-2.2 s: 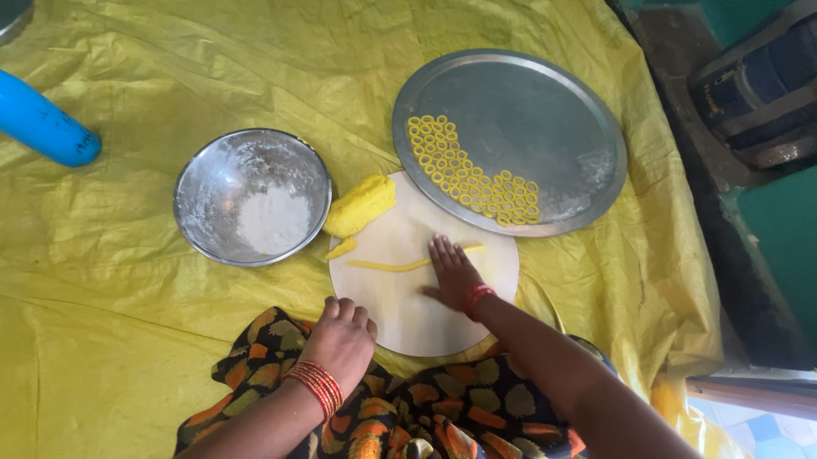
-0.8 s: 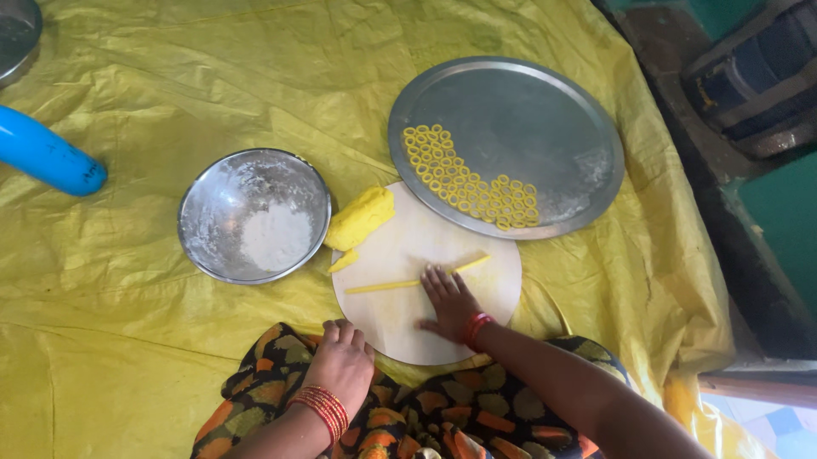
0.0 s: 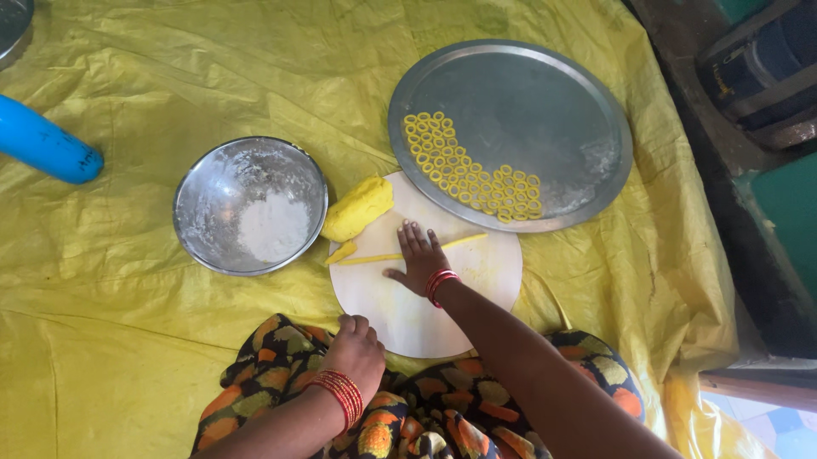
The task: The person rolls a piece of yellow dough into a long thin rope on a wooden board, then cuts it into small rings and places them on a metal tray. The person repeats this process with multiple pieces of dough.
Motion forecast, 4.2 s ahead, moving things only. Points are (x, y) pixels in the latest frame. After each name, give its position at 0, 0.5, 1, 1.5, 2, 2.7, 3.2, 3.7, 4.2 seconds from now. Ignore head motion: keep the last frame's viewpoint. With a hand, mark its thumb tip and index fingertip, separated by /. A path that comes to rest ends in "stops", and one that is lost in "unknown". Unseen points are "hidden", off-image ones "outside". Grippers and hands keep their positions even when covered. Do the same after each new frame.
yellow dough rope: (411, 254) (412, 291) (407, 275) (409, 282) (408, 263) (412, 285) (413, 258) (415, 296) (415, 263)
right hand: (383, 273)/(403, 228) (407, 343)/(418, 294) (435, 283)/(451, 243) (449, 313)/(461, 271) (425, 273)/(443, 231) (449, 319)/(467, 277) (449, 269)/(468, 229) (472, 324)/(482, 278) (463, 277)/(477, 235)

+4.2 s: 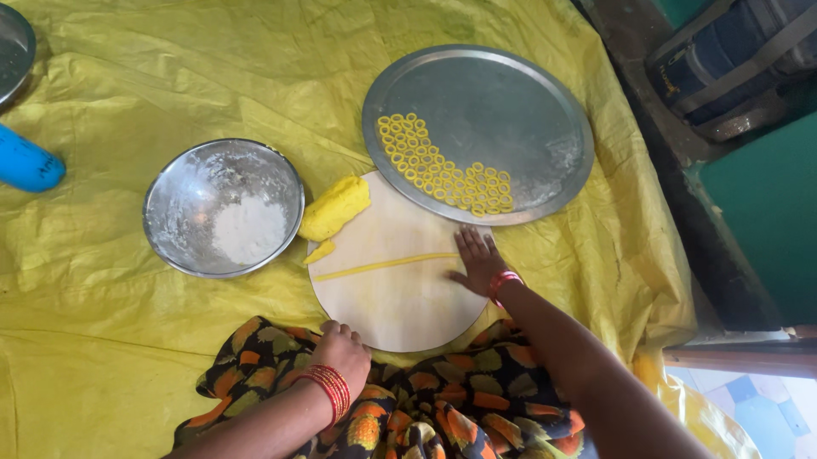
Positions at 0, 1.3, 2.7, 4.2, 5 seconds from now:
yellow dough rope: (398, 261) (399, 256) (409, 284) (411, 274) (408, 271)
right hand: (445, 273)/(458, 231) (434, 275)/(447, 235) (481, 275)/(488, 242) (486, 285)/(499, 248) (471, 293)/(476, 256)

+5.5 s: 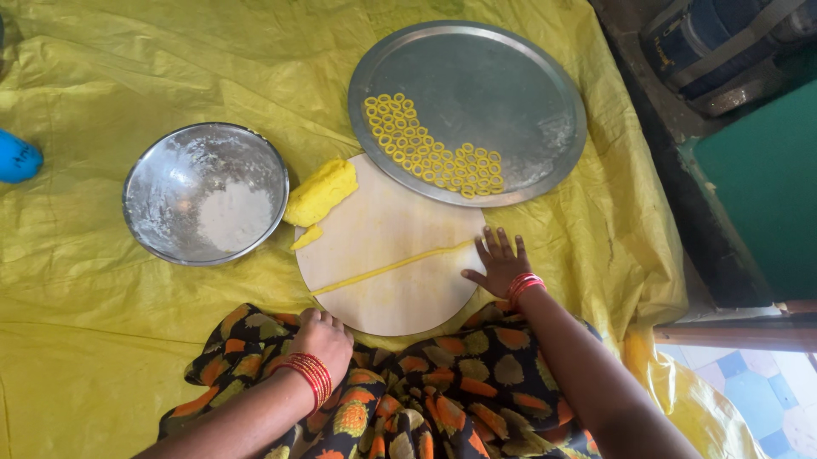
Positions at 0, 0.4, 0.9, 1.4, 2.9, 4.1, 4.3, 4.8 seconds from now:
left hand: (338, 348)/(334, 329) (333, 349)/(330, 329) (331, 349)/(329, 330) (328, 351)/(326, 334) (318, 353)/(314, 334) (316, 357)/(312, 336) (312, 360)/(309, 334) (316, 365)/(309, 336)
right hand: (464, 273)/(477, 237) (464, 262)/(475, 229) (453, 276)/(465, 239) (464, 273)/(467, 242) (431, 268)/(442, 228) (424, 282)/(430, 236) (427, 288)/(436, 241) (402, 263)/(414, 220)

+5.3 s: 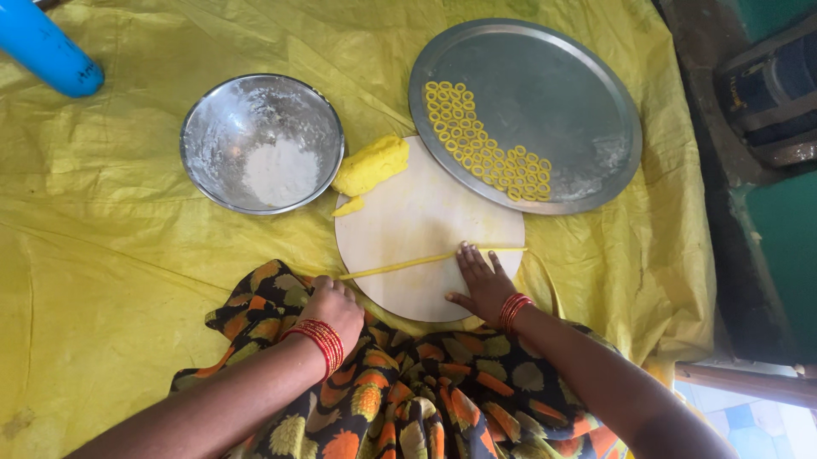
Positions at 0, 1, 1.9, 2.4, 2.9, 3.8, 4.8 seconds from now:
yellow dough rope: (433, 258) (434, 258) (435, 258) (430, 236) (434, 258) (443, 235) (442, 211)
right hand: (447, 297)/(459, 251) (439, 301)/(450, 254) (422, 309)/(430, 263) (384, 262)/(403, 218) (403, 316)/(411, 269) (452, 234)/(451, 230) (391, 248)/(403, 203)

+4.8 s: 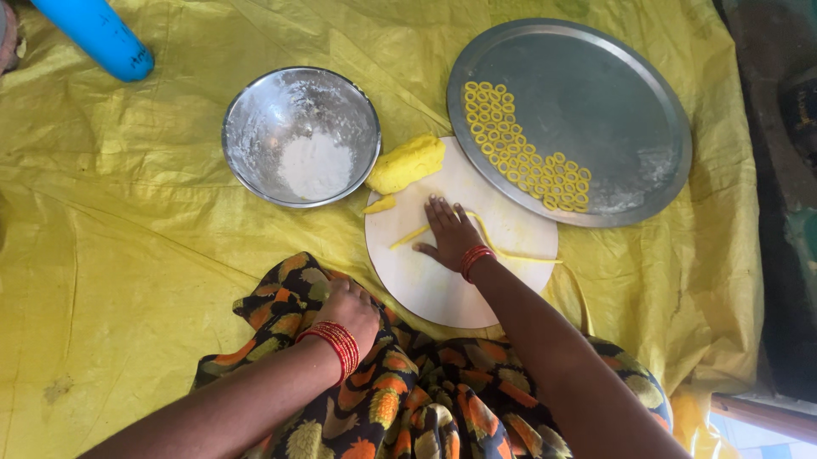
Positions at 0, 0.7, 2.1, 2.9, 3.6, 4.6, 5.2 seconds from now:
right hand: (415, 247)/(430, 203) (456, 270)/(464, 227) (424, 279)/(432, 230) (395, 264)/(408, 216) (407, 306)/(412, 256) (384, 303)/(390, 251) (399, 329)/(402, 277)

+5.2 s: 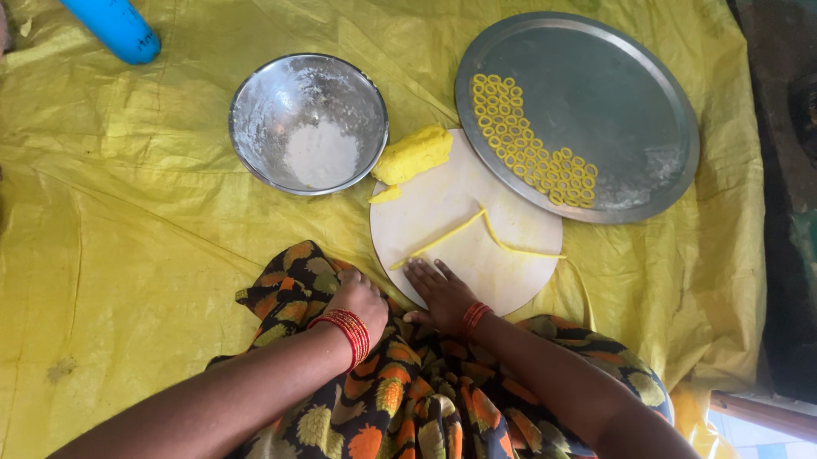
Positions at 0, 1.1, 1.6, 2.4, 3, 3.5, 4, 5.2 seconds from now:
yellow dough rope: (484, 210) (485, 216) (480, 205) (486, 218) (486, 218) (491, 223) (491, 247) (474, 223)
left hand: (370, 321)/(362, 299) (371, 321)/(360, 301) (370, 321)/(360, 299) (371, 319)/(359, 299) (368, 329)/(363, 298) (379, 343)/(368, 310) (382, 348)/(370, 313) (378, 353)/(368, 320)
right hand: (405, 318)/(409, 267) (401, 327)/(407, 277) (387, 271)/(398, 223) (478, 268)/(483, 250) (502, 251)/(508, 237) (480, 258)/(468, 232) (493, 261)/(487, 258) (448, 218)/(449, 203)

